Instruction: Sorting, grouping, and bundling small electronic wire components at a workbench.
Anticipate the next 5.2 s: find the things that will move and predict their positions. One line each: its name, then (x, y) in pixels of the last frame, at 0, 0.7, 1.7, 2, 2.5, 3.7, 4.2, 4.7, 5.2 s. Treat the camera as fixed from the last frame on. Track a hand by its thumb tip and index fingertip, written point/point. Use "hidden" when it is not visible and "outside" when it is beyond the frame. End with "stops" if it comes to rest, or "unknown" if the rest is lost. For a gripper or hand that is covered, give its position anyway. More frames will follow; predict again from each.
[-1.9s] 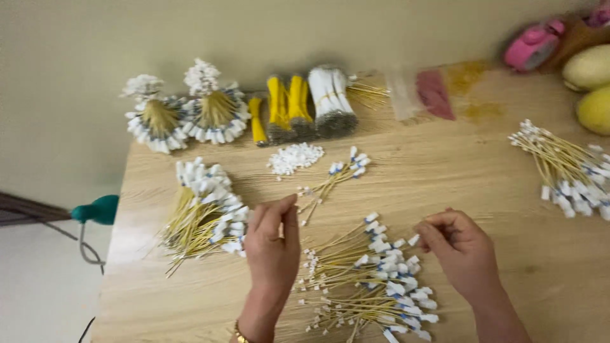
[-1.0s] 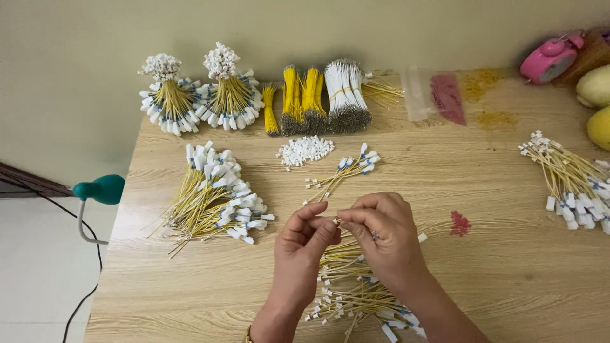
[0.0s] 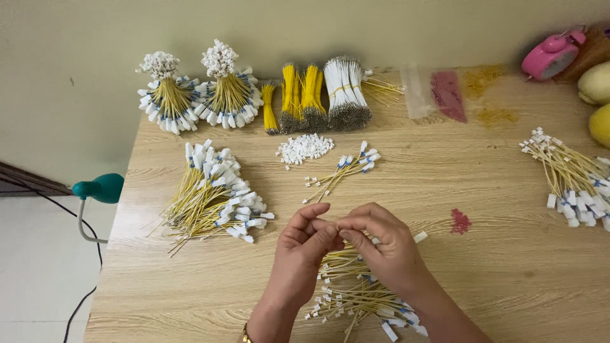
yellow wire with white connectors: hidden hidden hidden hidden hidden (327, 167) (346, 222) (356, 223) (354, 225)
left hand: (330, 228)/(327, 209) (330, 230)/(327, 211) (331, 231)/(328, 210) (330, 229)/(328, 211) (334, 243)/(329, 219) (302, 200)/(298, 196) (313, 236)/(313, 234) (324, 240)/(324, 234) (319, 239)/(322, 231)
right hand: (343, 236)/(339, 226) (345, 234)/(341, 225) (345, 235)/(345, 227) (343, 234)/(340, 226) (342, 243)/(338, 239) (456, 239)/(457, 233) (452, 231)/(455, 229) (405, 238)/(403, 231) (340, 247)/(334, 236)

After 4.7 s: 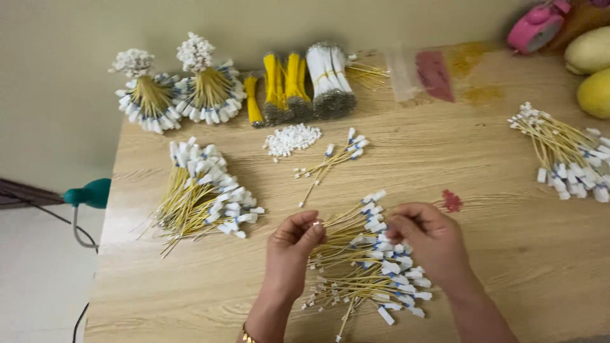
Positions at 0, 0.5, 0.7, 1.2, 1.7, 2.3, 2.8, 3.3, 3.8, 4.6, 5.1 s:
yellow wire with white connectors: hidden hidden hidden hidden hidden hidden hidden (324, 163) (318, 187) (330, 214) (341, 212)
left hand: (318, 228)/(318, 222) (312, 227)/(316, 220) (317, 230)/(312, 218) (322, 236)/(318, 221) (319, 237)/(313, 220) (308, 241)/(306, 227) (312, 174)/(309, 168) (303, 168)/(299, 170) (290, 198)/(291, 191) (300, 227)/(302, 220) (310, 228)/(313, 221)
right hand: (399, 221)/(396, 215) (333, 234)/(327, 223) (333, 230)/(329, 220) (333, 238)/(335, 231) (338, 239)/(330, 235) (330, 239)/(329, 225) (435, 225)/(424, 210) (456, 217)/(454, 210) (422, 233)/(424, 230) (405, 224)/(408, 223) (341, 235)/(334, 229)

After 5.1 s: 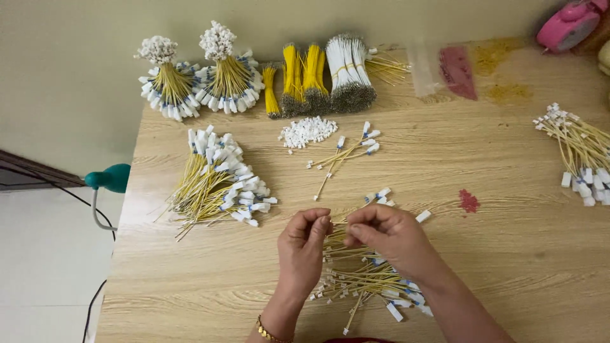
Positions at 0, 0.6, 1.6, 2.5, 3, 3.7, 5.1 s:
yellow wire with white connectors: (335, 165) (335, 165) (335, 165) (335, 165) (342, 156) (332, 175) (363, 203)
left hand: (324, 221)/(328, 214) (327, 223)/(324, 209) (334, 231)/(330, 213) (327, 188)/(320, 181) (329, 172)/(325, 171) (307, 184)/(309, 179) (329, 216)/(328, 201)
right hand: (356, 229)/(350, 223) (343, 233)/(343, 226) (348, 235)/(343, 228) (455, 220)/(452, 208) (464, 221)/(469, 217) (447, 216)/(447, 212) (344, 217)/(344, 209)

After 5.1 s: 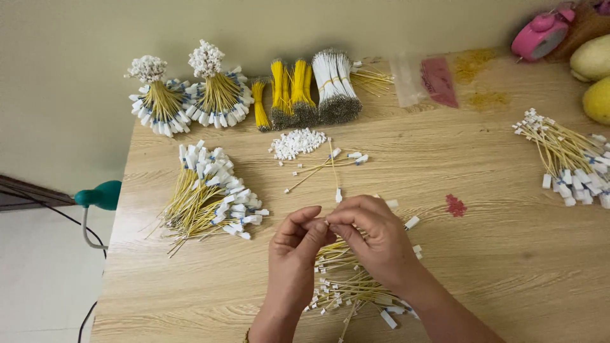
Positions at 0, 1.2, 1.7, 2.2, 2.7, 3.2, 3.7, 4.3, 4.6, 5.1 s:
yellow wire with white connectors: (335, 169) (335, 169) (335, 169) (337, 173) (361, 164) (361, 174) (355, 210) (367, 228) (365, 221) (358, 221)
left hand: (320, 226)/(318, 211) (326, 247)/(326, 230) (310, 179)/(309, 173) (324, 146)/(336, 141) (340, 144)/(341, 133) (336, 158)/(336, 155) (323, 204)/(328, 195) (337, 239)/(330, 223) (339, 244)/(332, 225) (332, 256)/(327, 235)
right hand: (334, 226)/(333, 219) (347, 249)/(344, 241) (450, 214)/(456, 208) (462, 212)/(467, 207) (479, 221)/(473, 215) (439, 211)/(436, 202) (357, 227)/(358, 218) (351, 250)/(348, 241) (353, 250)/(353, 245) (349, 258)/(344, 253)

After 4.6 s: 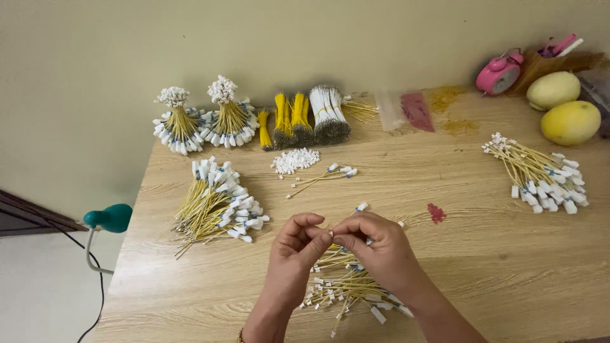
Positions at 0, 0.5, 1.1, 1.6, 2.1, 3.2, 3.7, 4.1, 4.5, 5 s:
yellow wire with white connectors: (320, 176) (320, 176) (320, 176) (323, 182) (323, 178) (341, 207) (337, 214) (343, 216) stops
left hand: (326, 236)/(320, 221) (320, 249)/(316, 232) (301, 236)/(296, 224) (297, 191)/(289, 191) (298, 181)/(294, 180) (307, 203)/(309, 198) (308, 214)/(310, 210) (318, 229)/(319, 222) (322, 234)/(320, 225) (322, 237)/(320, 227)
right hand: (337, 239)/(337, 235) (335, 250)/(330, 246) (353, 234)/(351, 229) (435, 230)/(444, 232) (451, 231)/(454, 231) (444, 230)/(447, 226) (423, 225)/(428, 226) (353, 230)/(349, 227) (341, 233)/(335, 229) (332, 235)/(330, 226)

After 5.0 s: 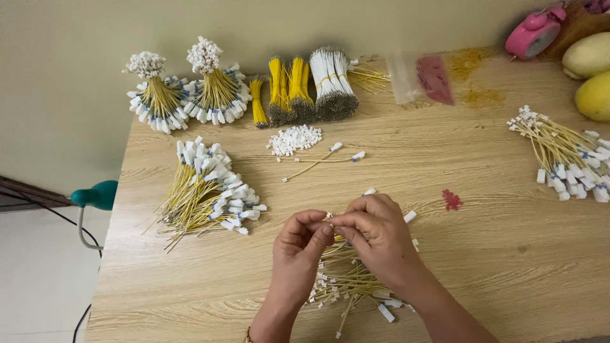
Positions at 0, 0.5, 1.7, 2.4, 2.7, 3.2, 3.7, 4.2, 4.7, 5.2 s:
yellow wire with white connectors: (329, 160) (329, 160) (329, 160) (333, 157) (333, 160) (347, 211) stops
left hand: (326, 229)/(323, 217) (327, 233)/(325, 218) (296, 171)/(295, 161) (300, 161)/(296, 160) (308, 168)/(305, 165) (313, 217)/(313, 211) (316, 225)/(318, 218) (314, 231)/(318, 223) (316, 233)/(314, 221) (321, 238)/(317, 221)
right hand: (339, 230)/(336, 221) (337, 236)/(336, 230) (447, 227)/(448, 219) (460, 227)/(457, 218) (454, 220)/(455, 214) (447, 214)/(451, 213) (415, 228)/(413, 223) (343, 230)/(336, 228) (336, 234)/(329, 227) (331, 238)/(327, 229)

